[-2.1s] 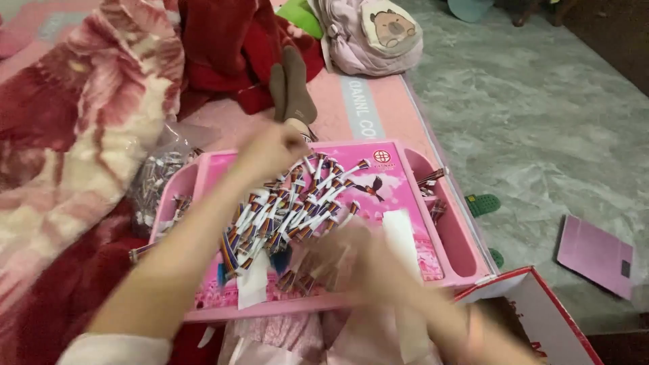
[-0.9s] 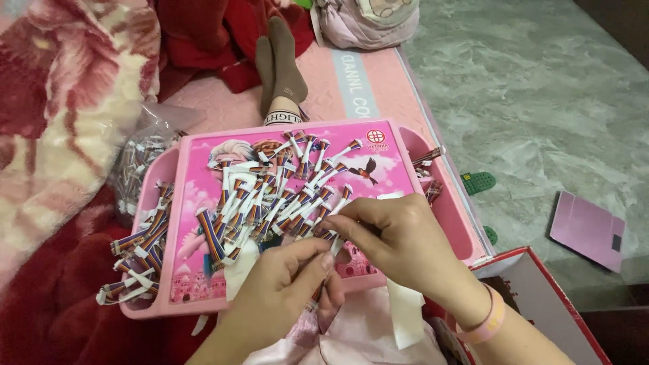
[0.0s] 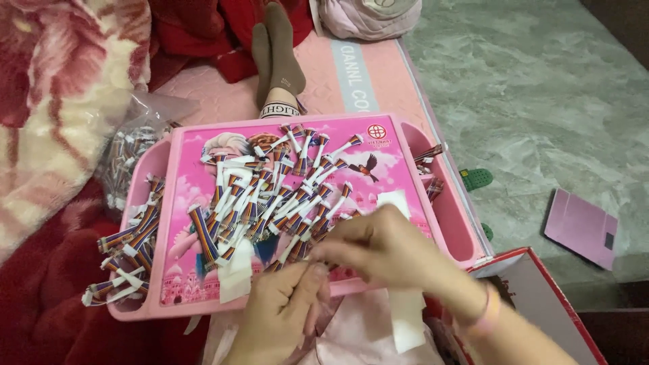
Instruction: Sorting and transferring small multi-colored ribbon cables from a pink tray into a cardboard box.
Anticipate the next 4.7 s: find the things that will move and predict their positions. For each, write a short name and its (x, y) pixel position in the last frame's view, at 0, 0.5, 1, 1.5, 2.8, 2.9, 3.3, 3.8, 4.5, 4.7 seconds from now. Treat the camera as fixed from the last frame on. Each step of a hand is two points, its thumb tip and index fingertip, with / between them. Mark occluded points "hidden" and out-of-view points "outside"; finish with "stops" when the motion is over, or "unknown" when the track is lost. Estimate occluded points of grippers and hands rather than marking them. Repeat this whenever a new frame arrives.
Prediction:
large bunch of ribbon cables: (316, 269) (268, 254) (333, 253) (307, 266) (319, 334) (315, 350) (285, 293) (317, 266) (253, 278) (251, 247)
rainbow ribbon cable with white wrap: (342, 149) (350, 151) (344, 236) (328, 277) hidden hidden hidden hidden hidden hidden
left hand: (317, 273)/(324, 304) (292, 262)/(304, 252) (318, 253)/(340, 220) (321, 274)/(332, 268) (326, 349)/(341, 339) (330, 350)/(339, 352) (300, 299)/(328, 256) (326, 282)/(327, 270) (273, 264)/(282, 254) (284, 244)/(292, 230)
right hand: (329, 239)/(330, 244) (366, 154)/(366, 142) (364, 236)/(350, 210) (349, 271)/(334, 245) (352, 287)/(337, 270) (359, 237)/(341, 216) (369, 221)/(351, 196) (356, 266)/(349, 268) (346, 202)/(335, 185) (355, 204)/(352, 205)

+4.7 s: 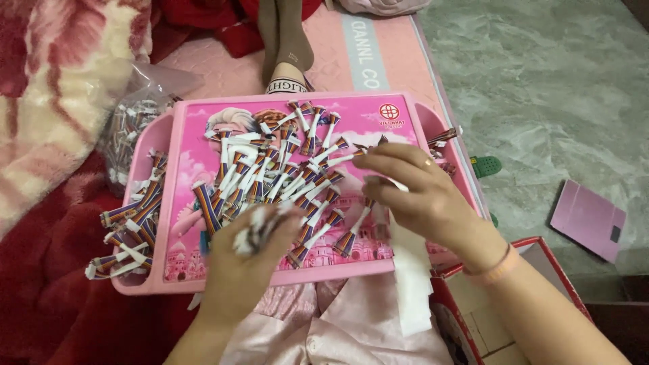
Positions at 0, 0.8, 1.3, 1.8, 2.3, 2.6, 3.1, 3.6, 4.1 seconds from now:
large bunch of ribbon cables: (259, 229) (332, 267) (269, 271) (308, 246) (327, 280) (318, 280) (247, 272) (309, 260) (259, 268)
rainbow ribbon cable with white wrap: (356, 227) (356, 227) (356, 227) (354, 257) (345, 257) hidden hidden hidden hidden
left hand: (293, 227)/(301, 213) (357, 264)/(359, 272) (281, 279)/(288, 245) (338, 251)/(343, 241) (337, 283)/(347, 271) (344, 295)/(345, 279) (268, 260)/(267, 241) (335, 276)/(333, 261) (287, 245)/(286, 234)
right hand: (367, 188)/(364, 189) (367, 249)/(354, 241) (384, 212)/(356, 187) (373, 239)/(359, 230) (354, 258)/(341, 254) (347, 256)/(337, 259) (337, 231)/(327, 221) (345, 257)/(337, 237) (334, 204)/(321, 194)

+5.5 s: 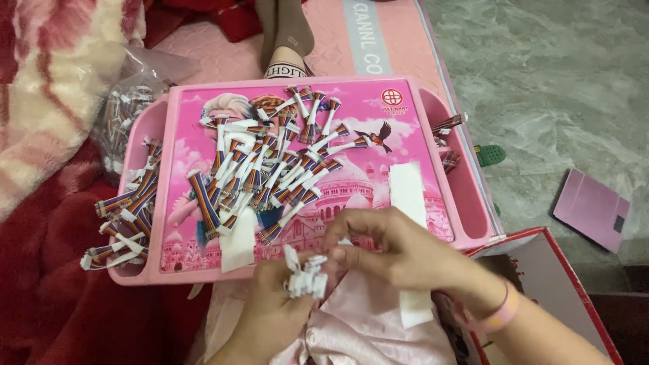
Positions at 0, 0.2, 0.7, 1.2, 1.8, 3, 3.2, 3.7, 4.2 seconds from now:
large bunch of ribbon cables: (305, 276) (266, 252) (258, 235) (336, 244) (250, 257) (310, 237) (274, 221) (279, 224) (356, 269)
left hand: (318, 289)/(331, 273) (293, 245)/(301, 222) (300, 217)/(301, 203) (322, 251)/(337, 229) (289, 232)/(278, 231) (314, 264)/(326, 253) (305, 227)/(310, 218) (311, 215)/(321, 201) (342, 236)/(356, 194)
right hand: (338, 254)/(330, 254) (333, 199)/(319, 180) (368, 190)/(351, 180) (354, 217)/(346, 210) (324, 209)/(314, 191) (347, 217)/(340, 209) (353, 161)/(347, 148) (377, 156)/(368, 156) (352, 213)/(339, 219)

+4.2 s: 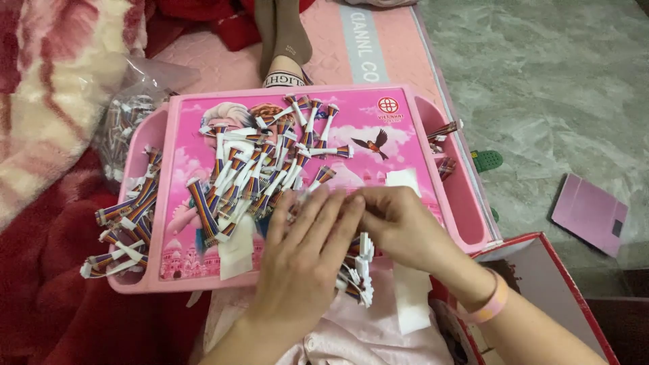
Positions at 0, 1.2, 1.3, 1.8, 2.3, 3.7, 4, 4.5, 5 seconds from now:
large bunch of ribbon cables: (355, 272) (317, 217) (312, 218) (314, 228) (303, 229) (582, 281) (534, 289) (475, 284) hidden
small bunch of ribbon cables: hidden hidden hidden hidden hidden (219, 139) (188, 107) (358, 206) (402, 255)
left hand: (341, 239)/(355, 197) (329, 252)/(344, 214) (340, 239)/(339, 204) (340, 248)/(347, 236) (344, 237)/(347, 253) (210, 149)/(209, 150) (191, 137)/(195, 122) (343, 232)/(358, 193) (384, 281)/(406, 244)
right hand: (351, 217)/(338, 222) (368, 212)/(350, 189) (364, 211)/(349, 189) (361, 224)/(348, 204) (355, 222)/(345, 213) (544, 242)/(536, 242) (518, 291)/(514, 286) (458, 293)/(476, 276) (465, 277)/(467, 248)

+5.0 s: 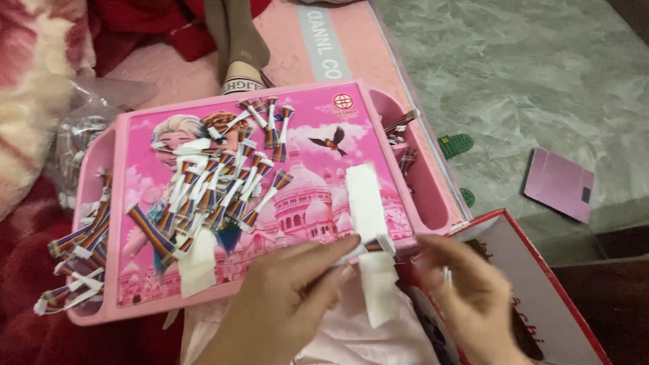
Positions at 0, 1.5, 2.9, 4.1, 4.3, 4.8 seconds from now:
small bunch of ribbon cables: (355, 253) (363, 270) (285, 244) (325, 261) (321, 268) (328, 273)
left hand: (339, 281)/(359, 242) (351, 316)/(356, 310) (251, 212)/(265, 206) (289, 239)/(291, 239) (292, 240)/(294, 239) (307, 229)/(305, 242)
right hand: (428, 268)/(429, 239) (359, 277)/(344, 293) (283, 226)/(264, 213) (306, 239)/(303, 263) (304, 265)/(306, 280) (308, 274)/(298, 280)

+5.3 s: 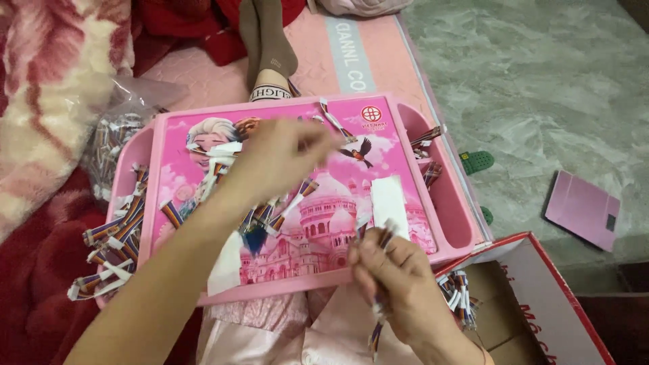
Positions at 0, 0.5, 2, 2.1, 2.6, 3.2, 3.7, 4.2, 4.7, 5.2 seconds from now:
small bunch of ribbon cables: (379, 274) (421, 215) hidden hidden hidden hidden hidden hidden hidden hidden
rainbow ribbon cable with white wrap: (336, 122) (347, 126) (424, 285) (416, 285) (409, 284) (400, 288) (393, 285) (398, 297) (436, 224) (433, 250)
rainbow ribbon cable with white wrap: hidden hidden (317, 187) (317, 187) (317, 187) (317, 187) (317, 187) (317, 187) (330, 185) (381, 253)
left hand: (338, 153)/(337, 159) (329, 149)/(324, 142) (394, 317)/(396, 306) (389, 320)/(399, 300) (389, 325)/(395, 304) (380, 324)/(387, 308) (367, 322)/(377, 310) (380, 330)/(388, 307) (329, 192)/(314, 181) (358, 251)/(378, 284)
right hand: (360, 249)/(347, 260) (424, 182)/(414, 183) (414, 295)/(391, 273) (409, 293)/(389, 273) (398, 282)/(387, 271) (388, 290)/(387, 275) (401, 289)/(370, 262) (395, 280)/(382, 279) (423, 229)/(416, 229) (389, 251)/(366, 234)

